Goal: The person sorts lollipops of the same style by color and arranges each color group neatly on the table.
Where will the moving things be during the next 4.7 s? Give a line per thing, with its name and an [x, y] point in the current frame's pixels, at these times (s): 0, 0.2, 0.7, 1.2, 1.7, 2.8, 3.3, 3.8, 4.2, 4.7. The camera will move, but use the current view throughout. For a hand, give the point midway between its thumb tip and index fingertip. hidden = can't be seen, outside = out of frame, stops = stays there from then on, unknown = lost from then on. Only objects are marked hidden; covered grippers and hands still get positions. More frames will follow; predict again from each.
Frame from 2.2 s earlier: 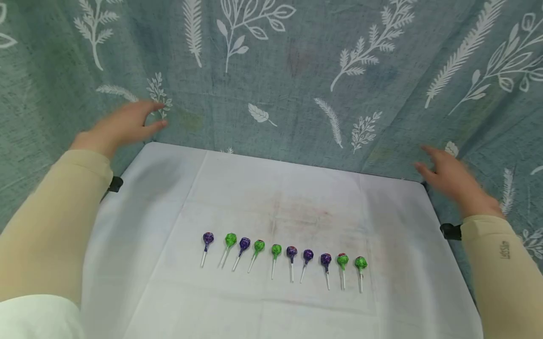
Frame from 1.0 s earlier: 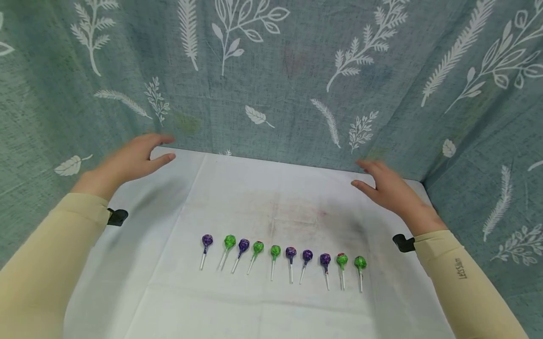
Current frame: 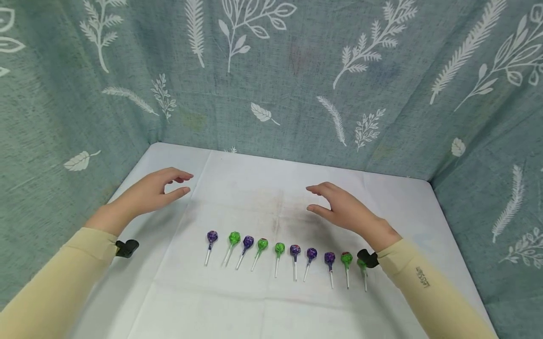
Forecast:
purple lollipop: [211, 240] [211, 240] [211, 240] [211, 240] [212, 238] [229, 198] [241, 181] [245, 177] stops
left hand: [182, 185] [185, 192] [194, 210] [205, 226] [208, 237] [224, 198] [236, 181] [240, 175] stops
right hand: [297, 199] [287, 205] [264, 222] [242, 235] [236, 241] stops

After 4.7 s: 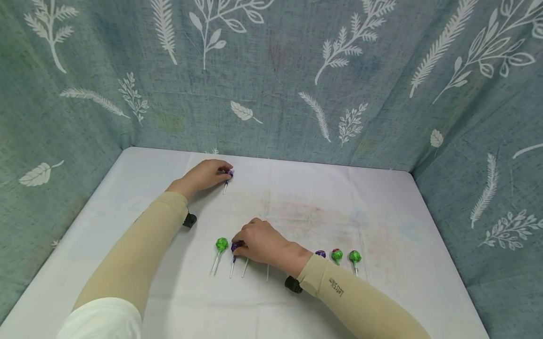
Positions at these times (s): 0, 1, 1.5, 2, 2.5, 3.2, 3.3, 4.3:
purple lollipop: [235, 249] [237, 233] [245, 209] [254, 195] [253, 185] [246, 180] stops
right hand: [224, 248] [227, 234] [233, 209] [242, 193] [241, 182] [236, 175] stops

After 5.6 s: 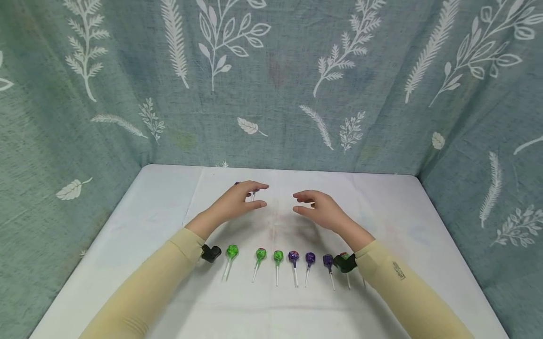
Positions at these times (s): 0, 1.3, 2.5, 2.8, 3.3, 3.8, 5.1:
purple lollipop: [294, 259] [294, 259] [297, 244] [291, 224] [284, 201] [279, 188] [277, 188]
left hand: [258, 196] [289, 237] [289, 242] [284, 222] [277, 199] [272, 185] [270, 184]
right hand: [282, 202] [299, 243] [300, 254] stops

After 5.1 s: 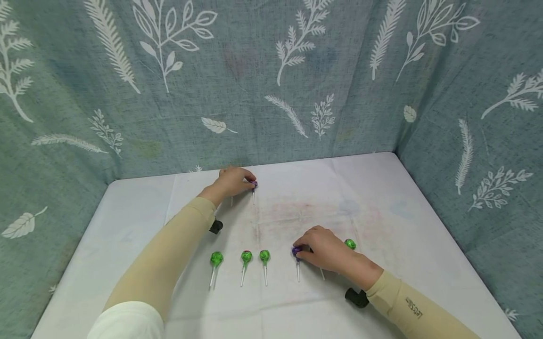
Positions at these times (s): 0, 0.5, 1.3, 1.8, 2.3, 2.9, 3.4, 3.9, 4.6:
purple lollipop: [296, 253] [295, 254] [289, 222] [284, 209] [278, 196] [277, 187] stops
right hand: [285, 251] [284, 251] [278, 222] [272, 208] [266, 195] [264, 186] [261, 182] stops

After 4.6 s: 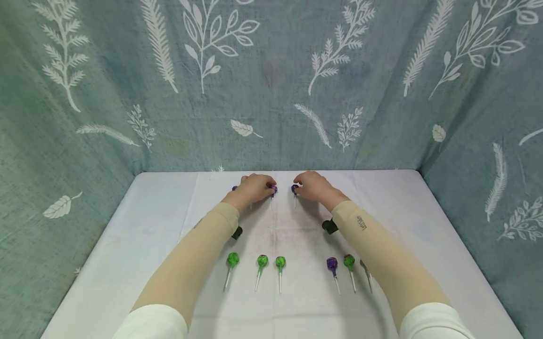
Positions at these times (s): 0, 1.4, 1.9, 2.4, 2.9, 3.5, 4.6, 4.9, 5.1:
purple lollipop: [332, 266] [332, 266] [332, 266] [332, 266] [334, 264] [333, 263] [324, 219] [321, 211] [320, 207]
right hand: [284, 185] [310, 213] [317, 241] [320, 256] [320, 262] [319, 261] [310, 219] [308, 210] [307, 205]

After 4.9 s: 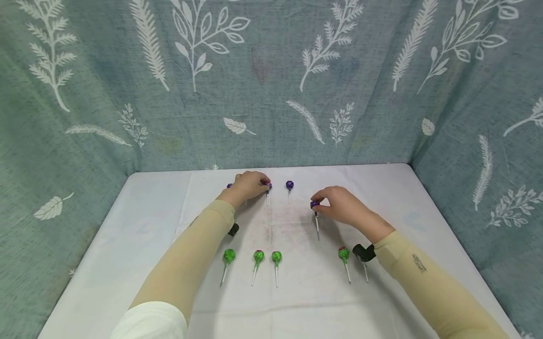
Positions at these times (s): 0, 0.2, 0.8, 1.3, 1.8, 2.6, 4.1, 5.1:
purple lollipop: [315, 206] [314, 202] [313, 190] stops
left hand: [260, 185] [260, 185] [260, 185] [260, 185] [260, 186] [260, 186] [261, 183] [251, 194]
right hand: [301, 206] [301, 201] [300, 188] [299, 184] [299, 184] [305, 186] [304, 219] [295, 225]

